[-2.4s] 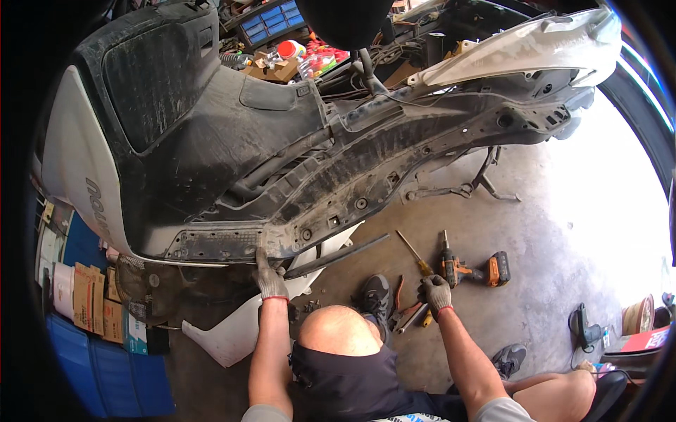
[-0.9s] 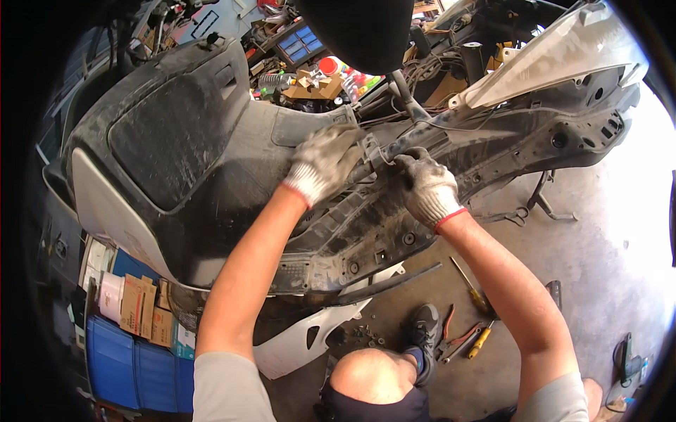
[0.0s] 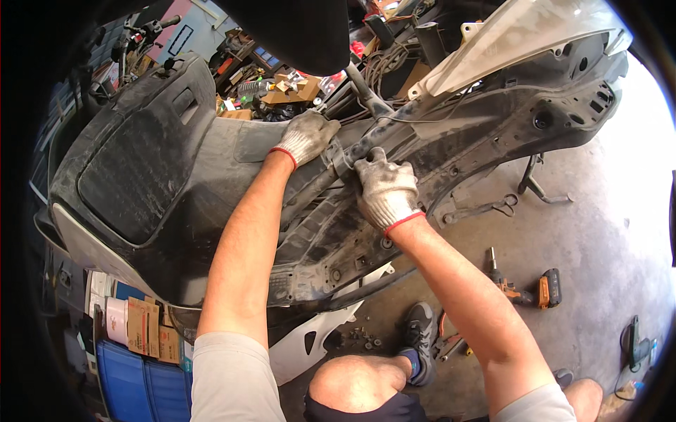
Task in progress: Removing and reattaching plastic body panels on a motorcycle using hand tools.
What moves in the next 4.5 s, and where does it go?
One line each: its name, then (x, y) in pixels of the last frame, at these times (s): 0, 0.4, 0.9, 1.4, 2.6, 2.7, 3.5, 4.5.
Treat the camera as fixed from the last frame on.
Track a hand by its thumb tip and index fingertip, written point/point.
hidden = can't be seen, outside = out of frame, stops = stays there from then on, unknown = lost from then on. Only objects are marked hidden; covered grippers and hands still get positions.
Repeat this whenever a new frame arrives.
left hand: (337, 132)/(327, 130) (339, 127)/(322, 135) (339, 125)/(322, 132) (328, 138)/(325, 132) (349, 184)/(333, 178) (347, 185)/(331, 179) (343, 200)/(329, 182) (342, 209)/(328, 189)
right hand: (371, 182)/(365, 168) (366, 182)/(365, 171) (345, 174)/(356, 171) (366, 202)/(361, 166) (546, 161)/(536, 158) (564, 143)/(550, 142) (564, 117)/(561, 127) (567, 111)/(551, 123)

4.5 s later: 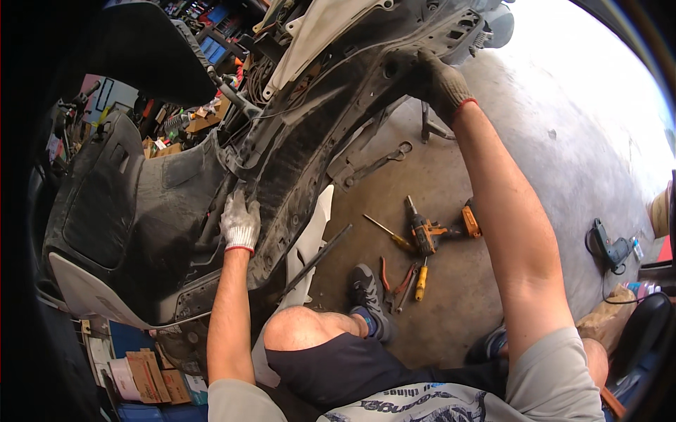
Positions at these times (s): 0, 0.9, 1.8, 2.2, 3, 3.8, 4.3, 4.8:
left hand: (254, 203)/(239, 191) (255, 196)/(239, 192) (253, 207)/(241, 199) (269, 186)/(251, 183) (266, 190)/(252, 181) (290, 291)/(290, 285) (255, 279)/(262, 276) (264, 275)/(270, 276)
right hand: (420, 51)/(416, 68) (457, 158)/(459, 155) (435, 151)/(438, 149) (427, 195)/(432, 192) (341, 301)/(342, 296) (417, 256)/(417, 252) (417, 257)/(413, 254) (425, 252)/(421, 249)

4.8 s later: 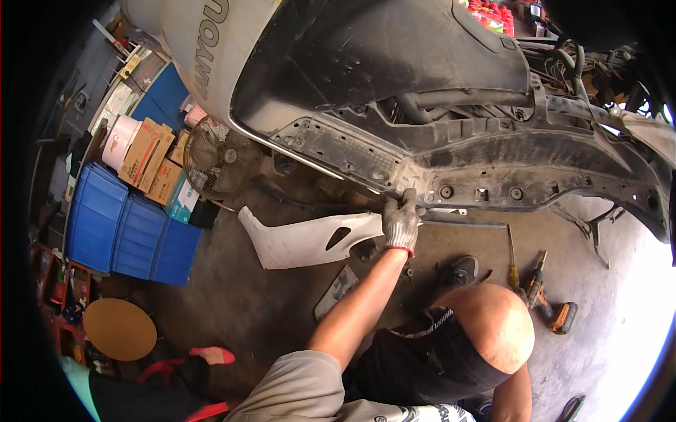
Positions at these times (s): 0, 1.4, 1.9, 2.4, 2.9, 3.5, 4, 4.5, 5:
long yellow-handled screwdriver: (512, 264) (512, 264) (512, 264) (512, 264) (512, 264) (512, 264) (509, 268) (505, 219) (391, 166)
left hand: (412, 188)/(409, 192) (365, 176)/(365, 171) (380, 177)/(375, 174) (381, 172)/(380, 174) (373, 176)/(368, 177) (372, 165)/(371, 164) (388, 168)/(383, 166) (389, 167)/(383, 164) (392, 165)/(393, 170)
right hand: (506, 295)/(506, 290) (501, 291)/(500, 286) (494, 291)/(494, 287) (497, 295)/(496, 291) (492, 295)/(490, 292) (512, 291)/(513, 291) (509, 280)/(514, 278) (486, 237)/(487, 225) (395, 187)/(396, 173)

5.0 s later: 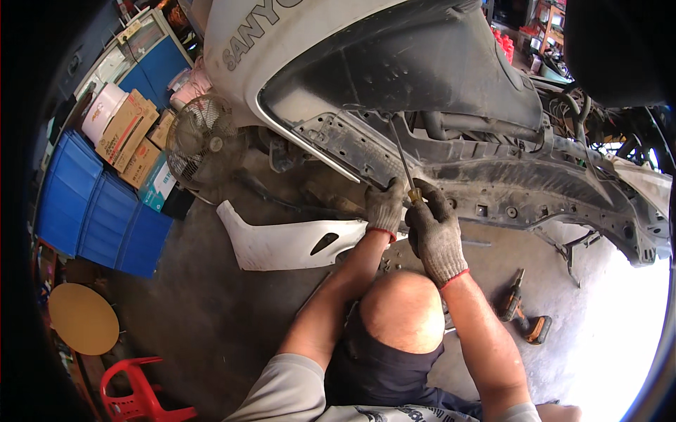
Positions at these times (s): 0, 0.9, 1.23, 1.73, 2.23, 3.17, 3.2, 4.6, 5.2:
right hand: (416, 198)/(414, 184) (410, 197)/(410, 185) (409, 197)/(409, 186) (406, 196)/(407, 185) (409, 192)/(403, 186) (422, 202)/(414, 196) (427, 206)/(420, 199) (395, 131)/(392, 114) (388, 126)/(389, 119)

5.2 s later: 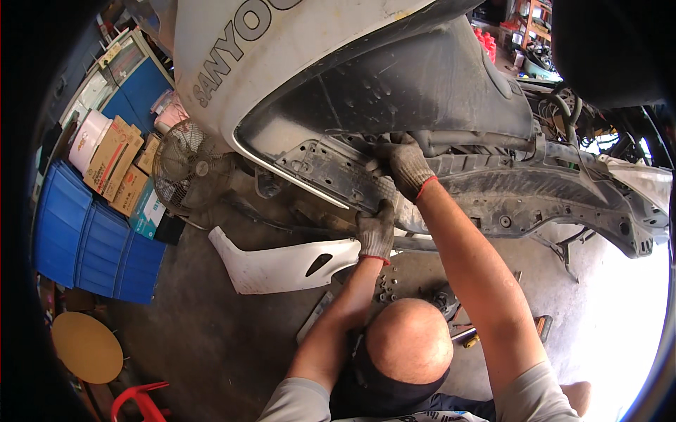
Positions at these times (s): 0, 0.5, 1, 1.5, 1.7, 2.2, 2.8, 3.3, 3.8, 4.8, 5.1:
long yellow-handled screwdriver: hidden hidden hidden hidden hidden hidden hidden (487, 317) (482, 307) (548, 310) (623, 282)
left hand: (384, 198)/(383, 197) (389, 198)/(386, 199) (401, 211)/(395, 199) (266, 335)/(268, 336) (285, 385)/(286, 388) (294, 395)/(286, 394) (350, 321)/(346, 315) (374, 265)/(373, 256) (380, 222)/(378, 209) (654, 183)/(651, 148) (655, 168)/(640, 145)
right hand: (375, 145)/(377, 137) (373, 146)/(375, 139) (418, 169)/(411, 149) (509, 266)/(503, 259) (492, 290)/(487, 285) (437, 338)/(434, 334) (504, 323)/(503, 319) (509, 329)/(506, 325) (486, 322)/(488, 322) (545, 332)/(538, 324) (615, 303)/(616, 291)

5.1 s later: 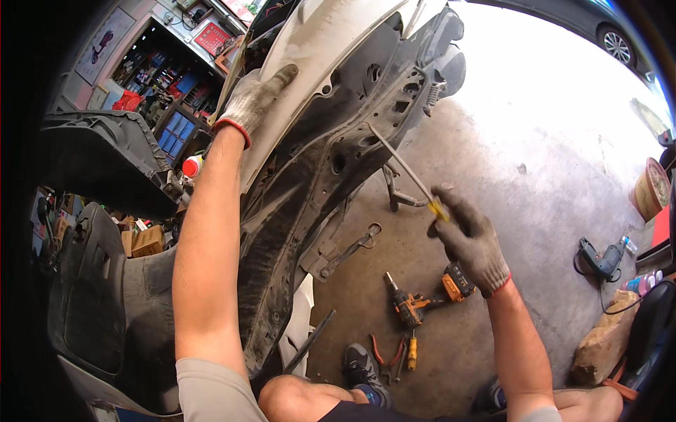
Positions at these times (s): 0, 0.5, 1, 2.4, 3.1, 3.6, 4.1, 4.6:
long yellow-handled screwdriver: (421, 188) (386, 142) (384, 137) (389, 119) (388, 119) (377, 112) (391, 119) (394, 120)
left hand: (291, 68)/(278, 78) (301, 68)/(254, 73) (302, 67)/(265, 68) (287, 51)/(276, 74) (283, 50)/(273, 66) (279, 49)/(270, 60) (289, 57)/(271, 68) (289, 56)/(275, 78)
right hand: (435, 227)/(435, 200) (404, 174)/(404, 147) (404, 169)/(402, 143) (414, 143)/(404, 118) (407, 138)/(406, 127) (402, 134)/(396, 120) (414, 135)/(409, 121) (420, 142)/(414, 120)

